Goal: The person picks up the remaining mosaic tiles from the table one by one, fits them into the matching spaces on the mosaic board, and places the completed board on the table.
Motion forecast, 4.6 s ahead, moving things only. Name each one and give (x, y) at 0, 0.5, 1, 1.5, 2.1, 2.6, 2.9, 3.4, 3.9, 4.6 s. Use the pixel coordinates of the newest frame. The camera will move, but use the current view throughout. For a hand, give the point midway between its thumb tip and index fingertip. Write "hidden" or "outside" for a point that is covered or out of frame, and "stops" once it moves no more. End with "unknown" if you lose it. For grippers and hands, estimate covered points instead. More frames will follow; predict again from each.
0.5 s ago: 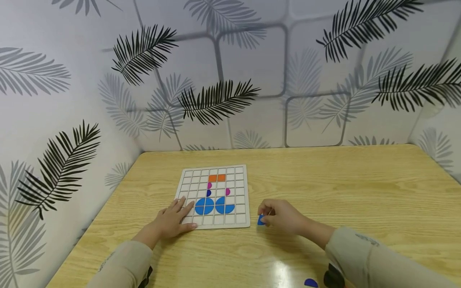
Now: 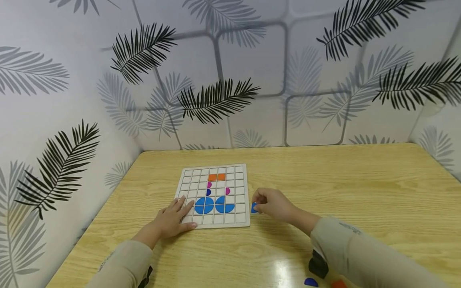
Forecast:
blue quarter-circle tile: (255, 208) (247, 200) (238, 195) (234, 194) (231, 195) (230, 199) stops
right hand: (254, 201) (245, 194) (238, 188) (236, 188) (231, 189) (229, 192) (229, 192) (229, 193) (231, 193) (239, 200)

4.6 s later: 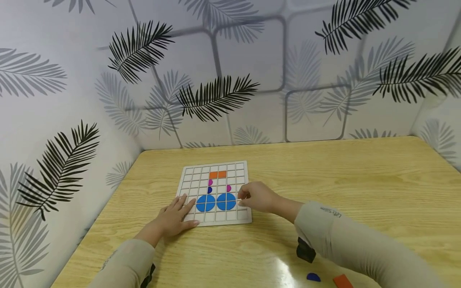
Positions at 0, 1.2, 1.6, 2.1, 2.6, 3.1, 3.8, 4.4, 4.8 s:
dark blue semicircle tile: (313, 278) (313, 278) (313, 278) (313, 278) (311, 277) (310, 277) (304, 274) (287, 258) (277, 241)
right hand: (239, 197) (278, 228) (290, 243) (300, 260) (303, 265) (305, 267) (301, 264) (287, 249) (275, 235)

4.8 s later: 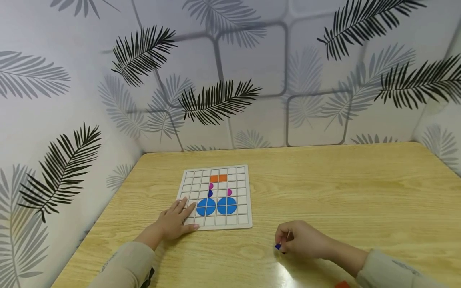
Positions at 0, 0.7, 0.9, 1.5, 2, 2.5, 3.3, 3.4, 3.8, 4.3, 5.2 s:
dark blue semicircle tile: (278, 246) (259, 213) (254, 209) (242, 195) (237, 185) (234, 184) (234, 185) (233, 184) stops
right hand: (276, 240) (259, 208) (254, 203) (243, 190) (238, 180) (235, 178) (235, 179) (235, 179) (235, 179) (232, 180) (243, 181)

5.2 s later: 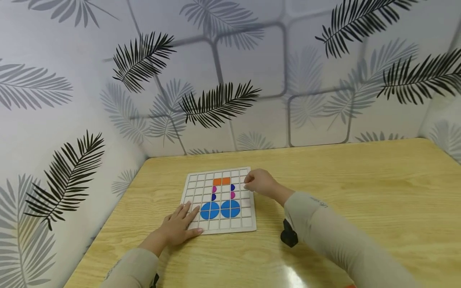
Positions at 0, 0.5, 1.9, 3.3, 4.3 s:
orange square tile: (351, 286) (351, 286) (351, 286) (340, 284) (311, 258)
right hand: (245, 182) (262, 196) (323, 260) (327, 274) (303, 250)

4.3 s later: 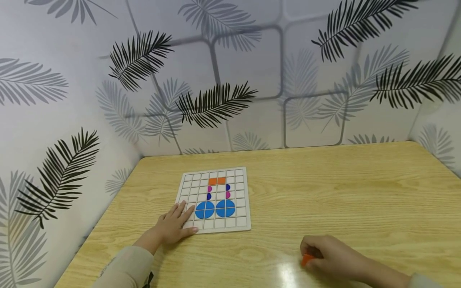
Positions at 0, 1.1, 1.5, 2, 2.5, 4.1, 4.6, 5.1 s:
orange square tile: (308, 260) (258, 209) (252, 191) (244, 183) (236, 179) (230, 180) stops
right hand: (299, 253) (256, 203) (250, 186) (244, 177) (238, 175) (233, 176) (232, 178) unknown

